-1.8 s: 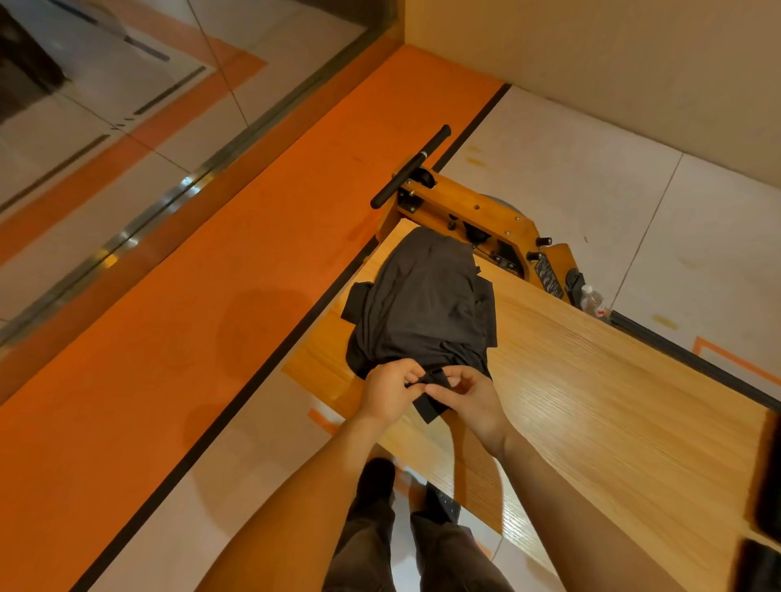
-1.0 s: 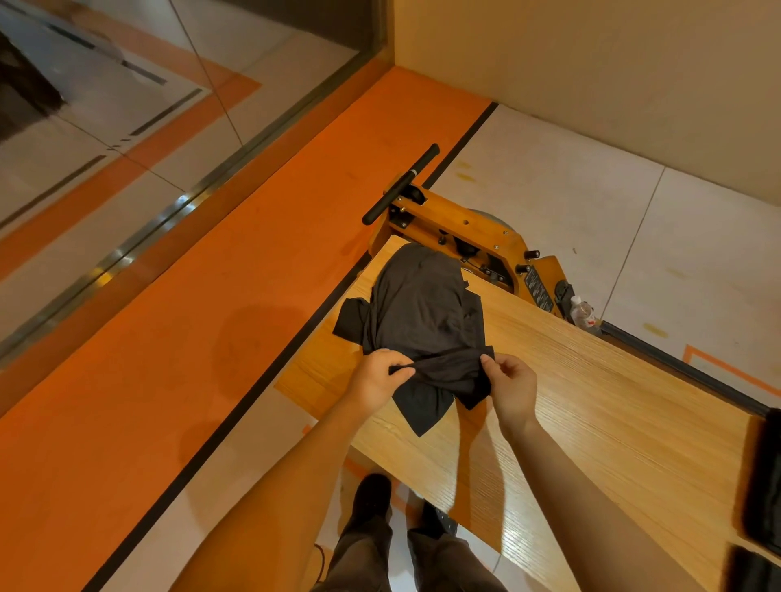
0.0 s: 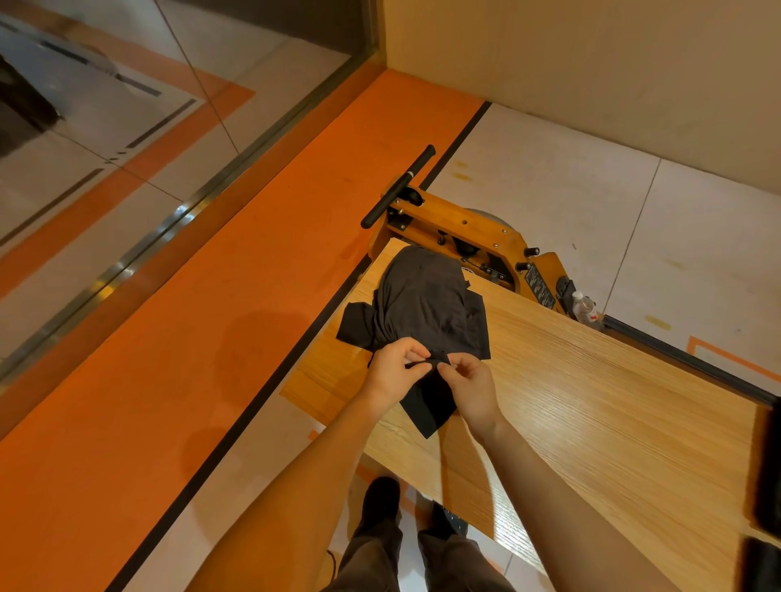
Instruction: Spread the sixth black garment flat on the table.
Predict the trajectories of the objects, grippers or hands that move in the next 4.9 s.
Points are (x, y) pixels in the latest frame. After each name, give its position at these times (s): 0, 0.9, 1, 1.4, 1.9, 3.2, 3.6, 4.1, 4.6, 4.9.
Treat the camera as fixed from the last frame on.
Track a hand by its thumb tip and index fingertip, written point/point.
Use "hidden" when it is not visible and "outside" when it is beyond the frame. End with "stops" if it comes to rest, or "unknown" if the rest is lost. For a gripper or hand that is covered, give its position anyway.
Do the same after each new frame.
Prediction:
black sleeveless shirt: (427, 325) (435, 327) (435, 325) (435, 324) (437, 327) (441, 341) (441, 343) (458, 335) (524, 285) (578, 285)
left hand: (428, 365)/(427, 355) (427, 352)/(429, 343) (430, 354)/(435, 344) (435, 361)/(437, 354) (414, 351)/(414, 346) (389, 348)/(392, 344) (373, 335)/(376, 333) (376, 272)/(375, 265) (402, 169)/(403, 171) (463, 131)/(473, 139)
right hand: (440, 365)/(438, 378) (470, 354)/(467, 361) (457, 354)/(454, 361) (441, 361)/(439, 369) (457, 352)/(455, 363) (503, 352)/(500, 353) (519, 357)/(506, 362) (588, 337)/(568, 341) (761, 289)/(730, 289) outside

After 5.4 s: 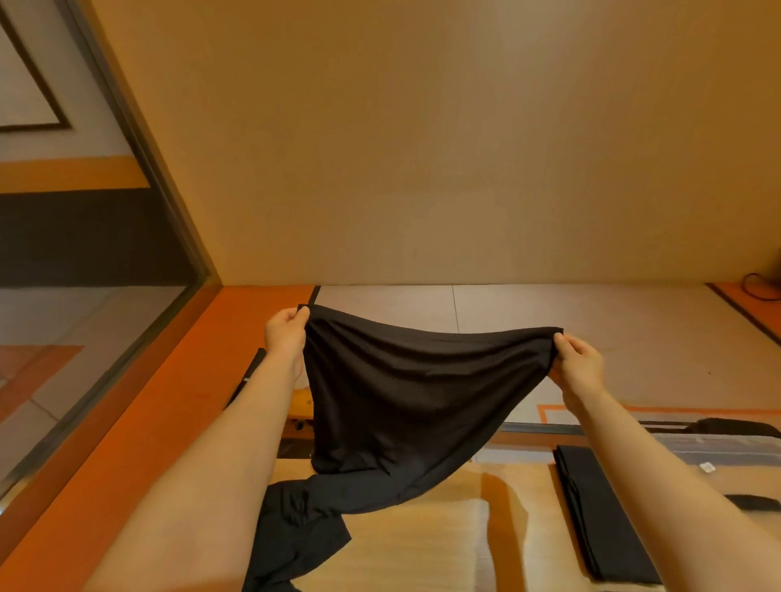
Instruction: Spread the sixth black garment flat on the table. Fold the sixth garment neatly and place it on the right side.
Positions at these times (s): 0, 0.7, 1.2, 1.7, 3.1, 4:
black sleeveless shirt: (405, 405) (451, 327) (456, 408) (447, 493) outside (441, 566)
left hand: (304, 311)/(311, 314) (322, 246)/(328, 251) (320, 341)/(321, 342) (296, 446)/(302, 444) outside (325, 500)/(320, 497)
right hand: (557, 338)/(546, 338) (594, 251)/(584, 250) (613, 369)/(601, 369) (625, 488)/(610, 492) outside (568, 543)/(562, 540)

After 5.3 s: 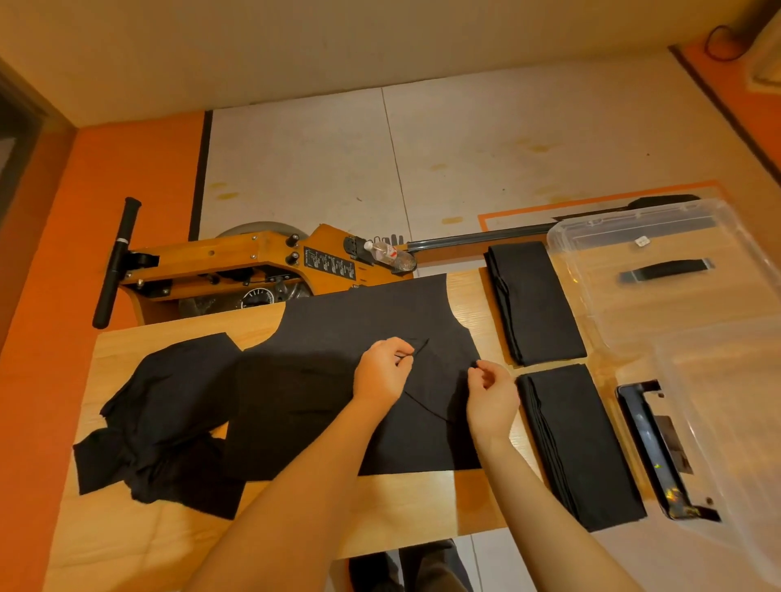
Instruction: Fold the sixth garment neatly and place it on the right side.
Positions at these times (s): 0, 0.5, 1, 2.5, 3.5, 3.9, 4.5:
left hand: (406, 354)/(410, 349) (453, 345)/(466, 329) (471, 356)/(474, 354) (438, 328)/(446, 317) (370, 352)/(362, 324) (306, 366)/(296, 346) (270, 368)/(260, 351)
right hand: (475, 370)/(474, 362) (483, 372)/(478, 384) (487, 366)/(484, 362) (482, 340)/(489, 328) (423, 405)/(433, 387) (465, 362)/(461, 368) (410, 390)/(411, 387)

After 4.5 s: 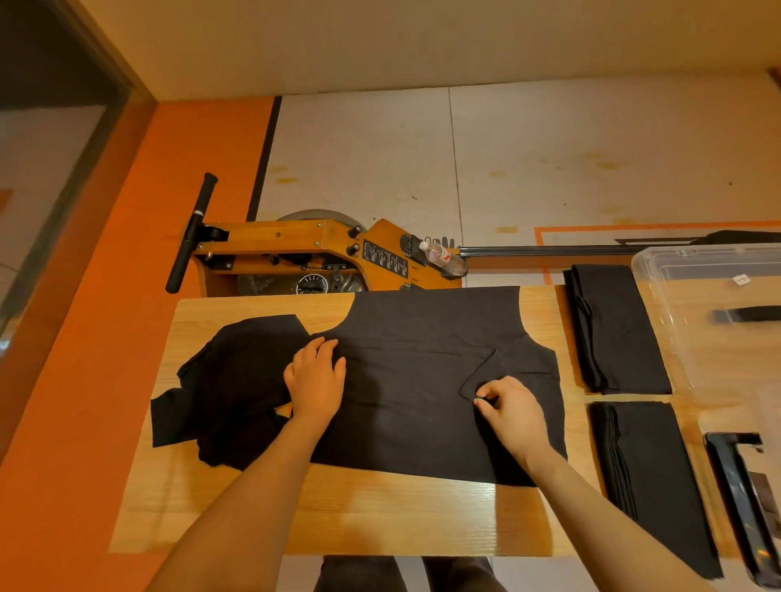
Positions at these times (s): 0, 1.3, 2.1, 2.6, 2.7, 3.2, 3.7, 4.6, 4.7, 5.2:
black sleeveless shirt: (432, 383) (433, 388) (427, 444) (426, 444) (427, 440) (426, 438) (427, 444) (422, 406) (425, 403) (426, 394)
left hand: (338, 356)/(329, 338) (403, 441)/(370, 385) (395, 535)/(360, 467) (315, 453)/(299, 428) (307, 441)/(291, 419) (288, 430)/(286, 423) (278, 427)/(279, 426) (290, 313)/(288, 312) (295, 308)/(295, 305) (304, 299)/(303, 299)
right hand: (474, 399)/(476, 397) (452, 445)/(495, 397) (455, 543)/(504, 478) (543, 464)/(562, 446) (551, 449)/(568, 431) (556, 438)/(567, 427) (574, 427)/(577, 421) (554, 314)/(561, 309) (553, 309)/(560, 304) (549, 301)/(555, 298)

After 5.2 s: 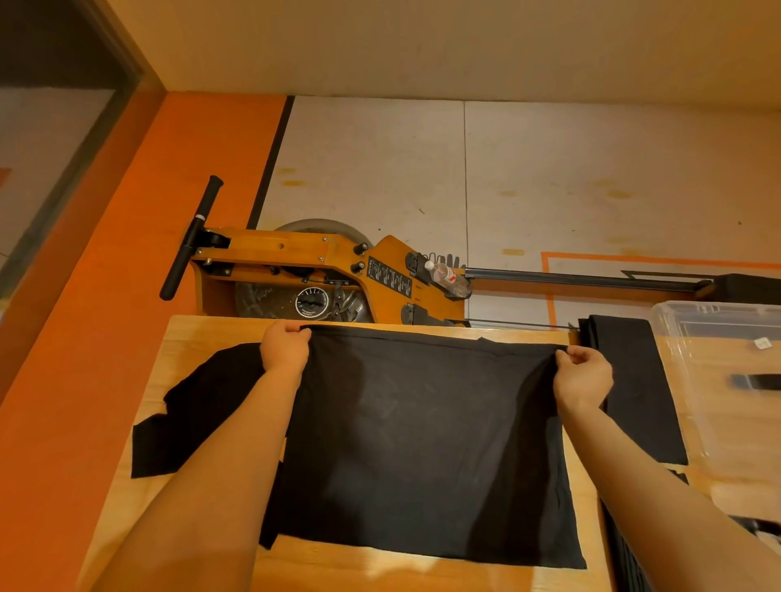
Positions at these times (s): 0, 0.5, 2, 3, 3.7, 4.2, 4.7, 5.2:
black sleeveless shirt: (427, 442) (430, 437) (428, 462) (428, 472) (430, 490) (429, 477) (431, 440) (429, 411)
left hand: (305, 329)/(304, 328) (306, 332)/(306, 336) (366, 501)/(347, 456) (285, 550)/(279, 548) (280, 556)/(273, 567) (279, 551)/(287, 527) (291, 456)/(290, 458) (306, 382)/(305, 385)
right hand: (563, 352)/(569, 348) (564, 336)/(570, 331) (485, 499)/(522, 468) (583, 564)/(590, 549) (602, 580)/(593, 574) (588, 559)/(582, 547) (573, 458)/(573, 456) (549, 381)/(552, 403)

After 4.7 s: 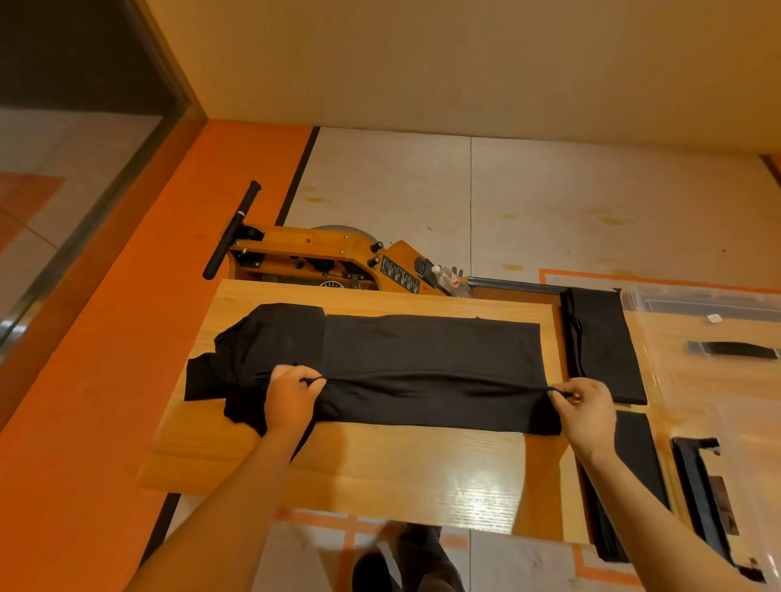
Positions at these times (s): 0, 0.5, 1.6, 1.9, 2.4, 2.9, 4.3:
black sleeveless shirt: (434, 373) (433, 353) (448, 342) (449, 341) (447, 341) (447, 347) (448, 351)
left hand: (320, 381)/(319, 382) (335, 326)/(334, 329) (456, 353)/(456, 347) (457, 351)/(460, 344) (442, 343)/(453, 347) (428, 314)/(423, 309) (409, 306)/(425, 319)
right hand: (551, 393)/(551, 392) (533, 335)/(535, 350) (465, 352)/(466, 344) (468, 354)/(463, 346) (459, 357)/(465, 355) (465, 367)/(462, 365) (497, 385)/(496, 378)

